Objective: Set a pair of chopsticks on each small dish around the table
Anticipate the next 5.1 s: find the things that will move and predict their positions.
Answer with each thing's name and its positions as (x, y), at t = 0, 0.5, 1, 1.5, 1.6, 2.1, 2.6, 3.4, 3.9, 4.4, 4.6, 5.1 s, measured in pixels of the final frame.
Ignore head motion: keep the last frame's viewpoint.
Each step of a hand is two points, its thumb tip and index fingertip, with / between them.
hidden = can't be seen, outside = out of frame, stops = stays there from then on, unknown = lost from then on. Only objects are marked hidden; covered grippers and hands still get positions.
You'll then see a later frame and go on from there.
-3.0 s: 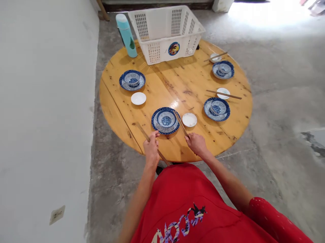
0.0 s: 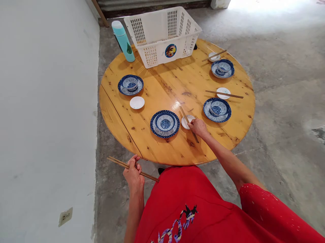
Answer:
pair of brown wooden chopsticks: (133, 169) (133, 169) (143, 156) (148, 143) (150, 145) (135, 147) (80, 159) (91, 116) (105, 108) (117, 106) (125, 105) (132, 104)
left hand: (136, 159)/(137, 156) (136, 159)/(138, 156) (146, 144)/(149, 142) (152, 132)/(157, 132) (153, 135)/(157, 134) (129, 143)/(133, 142) (77, 155)/(87, 153) (88, 111)/(94, 115) (102, 102)/(108, 107) (109, 95)/(113, 101) (106, 93)/(112, 99) (100, 91)/(106, 96)
right hand: (189, 124)/(191, 125) (189, 124)/(191, 126) (168, 147)/(168, 148) (160, 158)/(163, 159) (161, 159)/(164, 161) (138, 154)/(142, 161) (87, 170)/(93, 178) (92, 127)/(97, 131) (106, 118)/(111, 121) (113, 111)/(115, 115) (122, 107)/(124, 112) (130, 105)/(134, 110)

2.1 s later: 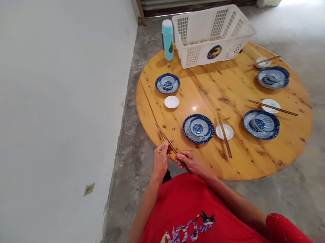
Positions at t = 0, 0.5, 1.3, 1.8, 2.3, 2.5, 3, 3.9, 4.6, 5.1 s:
pair of brown wooden chopsticks: (172, 146) (122, 147) (132, 108) (145, 102) (154, 102) (162, 102) (167, 102) stops
left hand: (166, 142)/(167, 140) (121, 142)/(127, 142) (132, 103)/(135, 107) (144, 96)/(147, 102) (151, 90)/(152, 97) (147, 89)/(150, 94) (141, 86)/(145, 90) (133, 85)/(136, 89) stops
right hand: (176, 155)/(177, 163) (128, 159)/(130, 167) (132, 118)/(134, 123) (143, 112)/(146, 115) (150, 106)/(150, 111) (159, 103)/(158, 109) (165, 103)/(167, 108) (168, 102)/(169, 108) stops

